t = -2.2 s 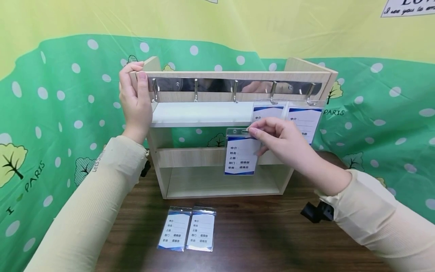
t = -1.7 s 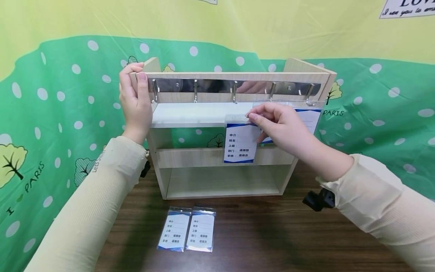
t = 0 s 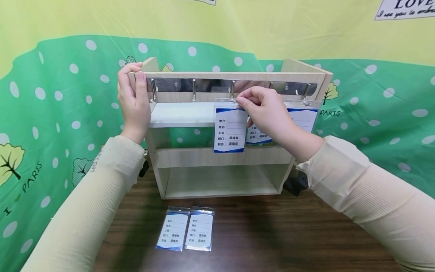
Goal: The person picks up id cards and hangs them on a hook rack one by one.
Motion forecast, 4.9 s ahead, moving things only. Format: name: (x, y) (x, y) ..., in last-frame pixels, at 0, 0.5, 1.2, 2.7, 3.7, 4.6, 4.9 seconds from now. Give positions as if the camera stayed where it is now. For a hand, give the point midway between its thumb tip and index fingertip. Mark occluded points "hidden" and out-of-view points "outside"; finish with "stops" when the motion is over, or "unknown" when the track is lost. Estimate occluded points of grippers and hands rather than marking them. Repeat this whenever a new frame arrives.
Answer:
right hand: (244, 100) (243, 99) (242, 100) (244, 143) (226, 185) (218, 200) (217, 204)

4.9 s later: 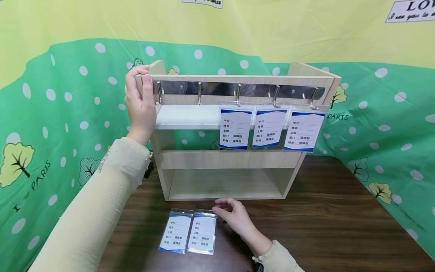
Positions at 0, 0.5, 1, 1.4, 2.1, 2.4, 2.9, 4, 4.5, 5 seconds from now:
blue and white ID card: (202, 232) (202, 232) (202, 232) (204, 232) (207, 235) (206, 229) (214, 230) (214, 211) (211, 207) (215, 189)
right hand: (221, 207) (218, 210) (215, 219) (218, 221) (220, 222) (222, 217) (220, 210) (223, 195) (223, 191) (226, 172)

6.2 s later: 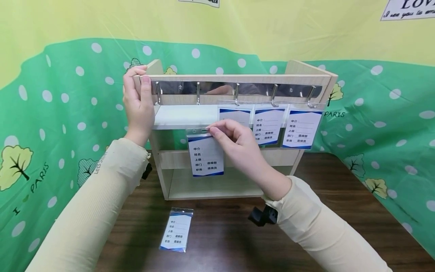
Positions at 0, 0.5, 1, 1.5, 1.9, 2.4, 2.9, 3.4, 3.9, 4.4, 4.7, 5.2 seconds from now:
blue and white ID card: (206, 153) (204, 137) (201, 128) (199, 129) (199, 129) (199, 130) (197, 129) (196, 126) stops
right hand: (216, 131) (214, 115) (209, 103) (207, 102) (207, 101) (207, 100) (208, 101) (209, 101) (212, 104) (215, 120) (217, 125) (222, 135)

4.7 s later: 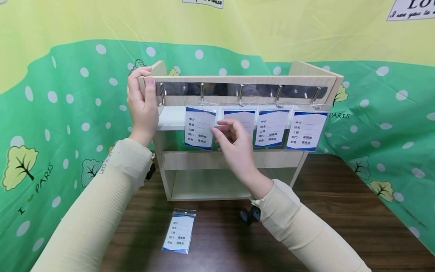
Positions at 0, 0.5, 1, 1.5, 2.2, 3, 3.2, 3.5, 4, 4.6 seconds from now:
right hand: (221, 126) (226, 136) (223, 152) (215, 169) (210, 183) (206, 192) (203, 196) (200, 203) (195, 215) (195, 222)

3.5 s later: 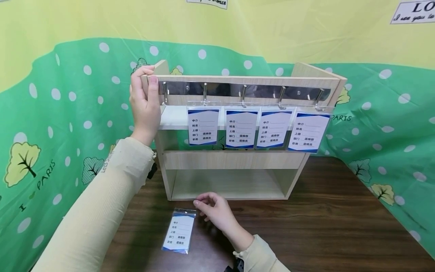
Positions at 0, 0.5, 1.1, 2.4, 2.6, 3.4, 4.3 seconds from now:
blue and white ID card: (179, 230) (179, 230) (179, 230) (183, 239) (184, 241) (186, 227) (190, 210)
right hand: (201, 202) (196, 215) (195, 222) (198, 232) (198, 231) (195, 214) (200, 190)

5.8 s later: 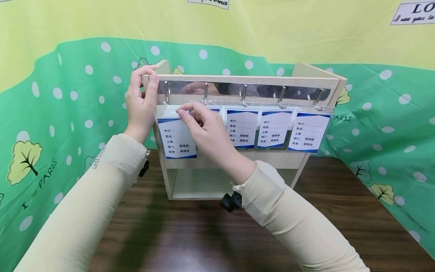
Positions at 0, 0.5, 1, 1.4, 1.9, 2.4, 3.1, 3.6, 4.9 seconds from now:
blue and white ID card: (177, 134) (168, 128) (168, 127) (167, 127) (166, 129) (166, 129) (169, 126) (162, 123) (169, 123)
right hand: (184, 112) (174, 102) (171, 101) (172, 100) (172, 100) (172, 100) (175, 101) (176, 104) (206, 124)

